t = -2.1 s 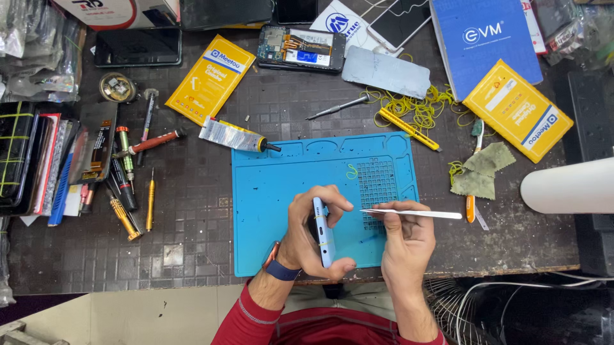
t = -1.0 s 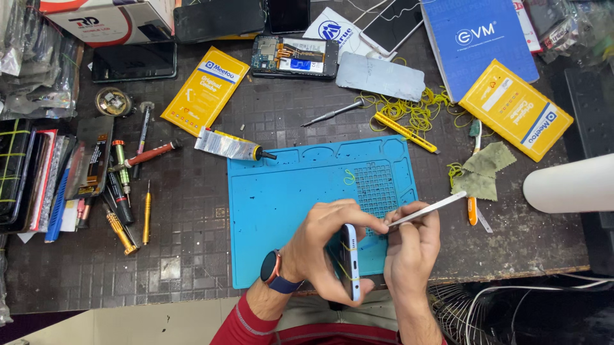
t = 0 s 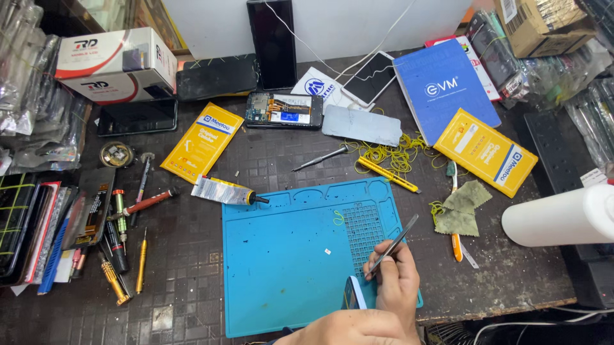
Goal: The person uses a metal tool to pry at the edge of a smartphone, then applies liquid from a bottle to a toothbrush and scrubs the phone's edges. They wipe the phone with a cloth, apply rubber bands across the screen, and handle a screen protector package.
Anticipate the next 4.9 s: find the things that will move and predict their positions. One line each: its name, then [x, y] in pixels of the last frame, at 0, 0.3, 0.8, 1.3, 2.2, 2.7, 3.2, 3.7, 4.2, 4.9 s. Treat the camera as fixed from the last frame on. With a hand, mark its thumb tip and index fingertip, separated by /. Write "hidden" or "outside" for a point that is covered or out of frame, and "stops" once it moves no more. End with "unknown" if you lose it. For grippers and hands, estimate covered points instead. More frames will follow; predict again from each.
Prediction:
light blue smartphone with rubber bands: [353, 295] [353, 301] [333, 290] [348, 327] [342, 324] [338, 312] [345, 301] [341, 304] [347, 304] [336, 294]
metal tweezers: [393, 245] [392, 245] [390, 246] [395, 249] [398, 243] [411, 249] [426, 260] [462, 335] [435, 332] [356, 332]
left hand: outside/[403, 344] outside outside outside outside [367, 328]/[353, 281] [365, 326]/[365, 273] [359, 327]/[375, 260] [364, 326]/[377, 261] [355, 316]/[364, 254]
right hand: [384, 253]/[379, 247] [381, 256]/[377, 250] [380, 258]/[375, 252] [387, 261]/[379, 253] [388, 256]/[382, 249] [394, 254]/[398, 243] [408, 262]/[416, 252] [409, 327]/[429, 302] [380, 316]/[395, 303] [351, 331]/[359, 336]

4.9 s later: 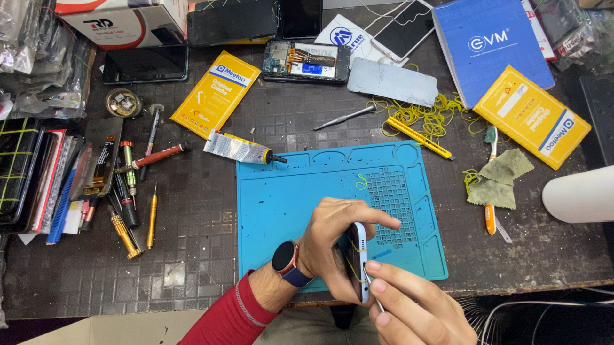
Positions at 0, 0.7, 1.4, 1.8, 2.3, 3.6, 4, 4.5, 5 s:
light blue smartphone with rubber bands: [358, 262] [358, 261] [361, 267] [362, 263] [362, 271] [370, 279] [375, 287] [370, 281] [370, 275]
metal tweezers: [378, 302] [380, 307] [474, 272] [437, 292] [410, 321] [441, 317] [420, 234] [489, 292] [467, 268]
left hand: [377, 286]/[391, 222] [381, 285]/[388, 220] [381, 290]/[391, 230] [382, 288]/[390, 227] [381, 304]/[394, 240] [388, 309]/[400, 250] [393, 314]/[399, 254] [387, 306]/[396, 255] [386, 311]/[397, 249]
right hand: [370, 300]/[383, 306] [376, 295]/[386, 281] [405, 274]/[398, 261] [383, 280]/[387, 270] [364, 294]/[382, 279] [384, 295]/[388, 286] [403, 271]/[403, 279] [430, 288]/[418, 280] [367, 312]/[372, 296]

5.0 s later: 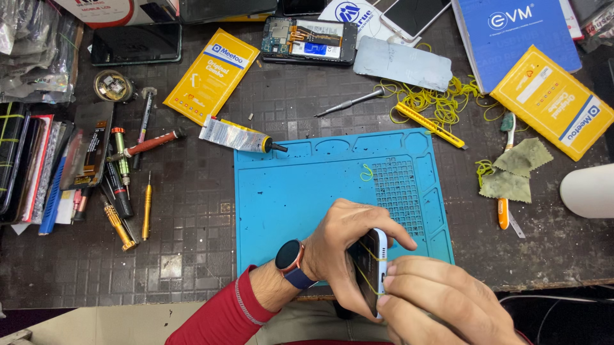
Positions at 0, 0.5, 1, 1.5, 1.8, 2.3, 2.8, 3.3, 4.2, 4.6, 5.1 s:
light blue smartphone with rubber bands: [372, 271] [375, 276] [374, 271] [372, 271] [371, 267] [376, 274] [378, 277] [380, 287] [380, 283] [375, 278] [372, 272]
metal tweezers: [478, 269] [459, 247] [468, 210] [510, 311] [420, 335] [476, 280] [495, 230] [521, 307] [452, 237] [446, 217] [514, 280]
left hand: [389, 309]/[401, 245] [391, 305]/[399, 245] [391, 302]/[400, 239] [390, 306]/[396, 242] [390, 302]/[399, 241] [390, 305]/[397, 245] [393, 308]/[398, 249] [400, 314]/[408, 258] [396, 311]/[401, 250] [392, 307]/[397, 248] [392, 305]/[399, 242]
right hand: [369, 313]/[374, 298] [403, 272]/[404, 273] [435, 243]/[412, 246] [426, 287]/[413, 270] [382, 292]/[393, 283] [410, 286]/[409, 283] [452, 264]/[426, 274] [441, 294]/[420, 281] [412, 269]/[410, 277] [419, 255]/[407, 266] [430, 273]/[418, 263]

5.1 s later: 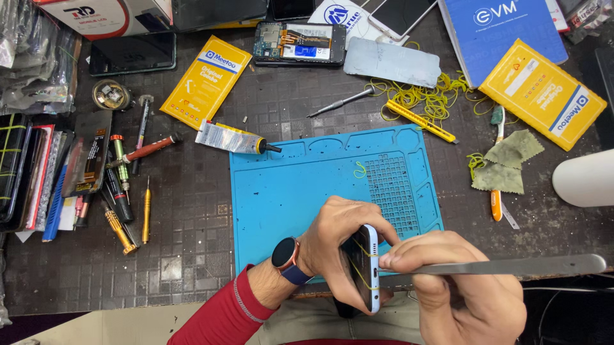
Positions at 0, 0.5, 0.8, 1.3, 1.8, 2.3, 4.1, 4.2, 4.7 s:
light blue smartphone with rubber bands: [365, 267] [359, 258] [354, 255] [355, 252] [344, 196] [335, 208] [326, 198] stops
metal tweezers: [494, 267] [430, 313] [385, 332] [519, 254] [406, 184] [399, 181] stops
orange and white toothbrush: [498, 164] [498, 164] [498, 164] [498, 164] [498, 164] [498, 164] [380, 221] [388, 227] [378, 228]
left hand: [385, 299]/[390, 237] [377, 289]/[385, 231] [375, 290]/[381, 227] [371, 277]/[385, 224] [349, 221]/[360, 153] [365, 231]/[373, 177] [395, 226]/[399, 234] [398, 231]/[404, 251] [387, 224]/[397, 250]
right hand: [415, 264]/[406, 256] [377, 283]/[382, 269] [369, 298]/[369, 284] [438, 238]/[445, 215] [405, 200]/[414, 168] [430, 202]/[445, 187] unknown

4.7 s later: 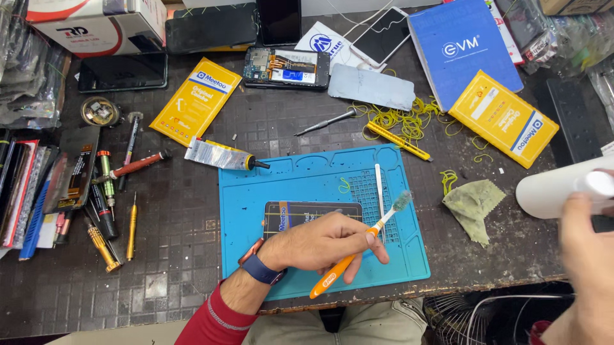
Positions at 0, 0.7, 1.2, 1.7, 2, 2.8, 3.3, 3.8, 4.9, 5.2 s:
orange and white toothbrush: [365, 241] [363, 246] [365, 250] [365, 252] [366, 251] [368, 256] [369, 256] [369, 257] [373, 260] [372, 261]
white plastic cleaner bottle: [566, 190] [555, 181] [562, 179] [499, 147] [489, 138] [490, 143] [491, 143] [493, 143] [575, 189] [579, 183]
small white bottle cap: [599, 183] [465, 145] stops
left hand: [373, 236]/[383, 261] [367, 246]/[380, 245] [372, 251]/[367, 259] [372, 255]/[367, 261] [373, 258]/[367, 263] [375, 262]/[367, 264] [375, 264]/[366, 265] [377, 265]/[368, 266] [378, 269]/[371, 270] [378, 269]/[371, 271]
right hand: [562, 205]/[582, 195] [532, 185]/[545, 164] [524, 184]/[555, 172] [456, 174]/[440, 170] [442, 178]/[431, 170] [441, 186]/[432, 178] [436, 192]/[433, 178] [439, 187]/[432, 179] [588, 183]/[597, 171] [513, 171]/[517, 158]

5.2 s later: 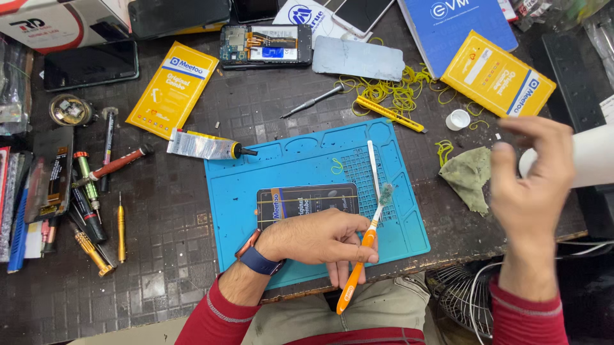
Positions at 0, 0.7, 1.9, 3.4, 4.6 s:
light blue smartphone with rubber bands: [307, 204] [307, 204] [307, 204] [354, 226] [341, 230]
orange and white toothbrush: [366, 244] [365, 244] [403, 204] [396, 251] [393, 264]
left hand: [373, 253]/[366, 254] [371, 254]/[366, 256] [374, 242]/[352, 168] [360, 277]/[367, 190] [327, 276]/[364, 204]
right hand: [508, 144]/[512, 129] [576, 146]/[606, 124] [398, 237]/[404, 215] [352, 271]/[370, 234] [389, 264]/[395, 246]

